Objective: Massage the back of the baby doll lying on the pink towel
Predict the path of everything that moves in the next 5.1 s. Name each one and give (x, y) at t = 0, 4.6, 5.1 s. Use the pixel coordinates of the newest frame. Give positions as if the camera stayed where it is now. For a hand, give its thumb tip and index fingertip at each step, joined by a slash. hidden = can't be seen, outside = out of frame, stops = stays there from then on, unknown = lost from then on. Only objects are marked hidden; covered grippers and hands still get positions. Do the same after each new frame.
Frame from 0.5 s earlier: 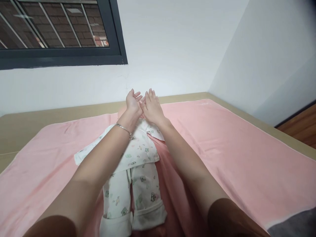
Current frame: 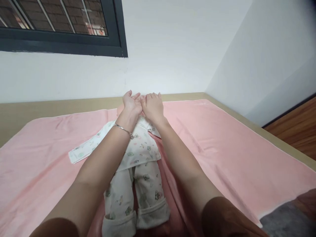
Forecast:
left hand: (131, 91)/(138, 93) (99, 111)/(113, 95) (105, 115)/(121, 101)

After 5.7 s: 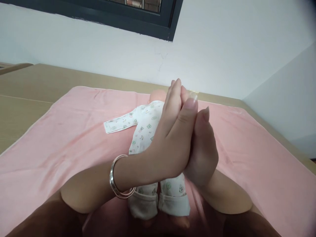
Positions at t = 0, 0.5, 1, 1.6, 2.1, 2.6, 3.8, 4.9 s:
left hand: (191, 96)/(196, 86) (194, 97)/(209, 82) (153, 78)/(164, 74) (150, 106)/(154, 107) (148, 109)/(152, 106) (148, 108)/(152, 106) (151, 106)/(153, 113) (156, 114)/(155, 114)
right hand: (201, 108)/(181, 77) (202, 110)/(185, 75) (176, 104)/(151, 90) (156, 111)/(153, 105) (153, 116)/(153, 107) (154, 118)/(151, 109) (159, 107)/(162, 105) (161, 109)/(162, 112)

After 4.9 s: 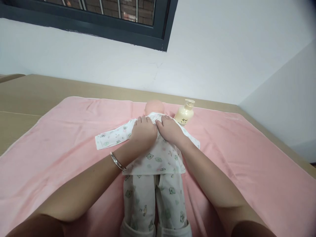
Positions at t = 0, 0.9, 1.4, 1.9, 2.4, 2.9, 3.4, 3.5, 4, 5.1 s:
left hand: (153, 126)/(152, 125) (150, 120)/(149, 126) (150, 120)/(149, 125) (150, 120)/(148, 125) (150, 125)/(149, 128) (152, 124)/(151, 127) (152, 125)/(152, 128) (152, 123)/(151, 127) stops

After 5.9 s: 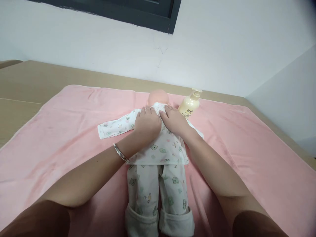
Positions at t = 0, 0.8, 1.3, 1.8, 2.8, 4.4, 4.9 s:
baby doll in white patterned pajamas: (157, 151) (157, 151) (157, 151) (157, 152) (165, 150) (156, 152) (156, 152)
left hand: (156, 116)/(153, 111) (153, 105)/(155, 103) (154, 100)/(158, 103) (165, 109)/(169, 105) (188, 92)/(193, 93) (166, 92)/(177, 84) (169, 98)/(183, 88)
right hand: (161, 111)/(162, 111) (162, 111)/(160, 101) (156, 116)/(154, 106) (157, 116)/(152, 108) (187, 88)/(175, 81) (186, 93)/(185, 94) (184, 95)/(184, 98)

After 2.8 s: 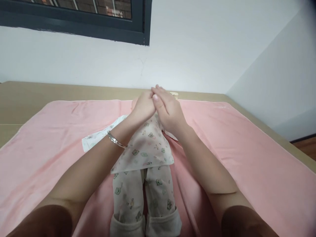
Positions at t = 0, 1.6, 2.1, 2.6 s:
baby doll in white patterned pajamas: (144, 155) (136, 159) stops
left hand: (161, 99)/(165, 98) (132, 103)/(143, 94) (130, 109)/(143, 98) (130, 110)/(142, 102)
right hand: (153, 96)/(147, 90) (163, 98)/(163, 99) (162, 100)/(163, 102) (159, 106)/(159, 100)

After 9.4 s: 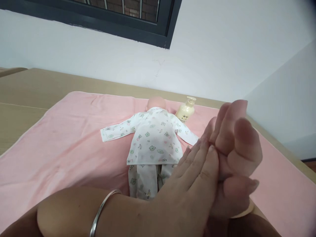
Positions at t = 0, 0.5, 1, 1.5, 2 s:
left hand: outside/(214, 135) (199, 200)/(202, 123) (157, 109)/(163, 89) (147, 109)/(149, 106) (149, 115)/(151, 112)

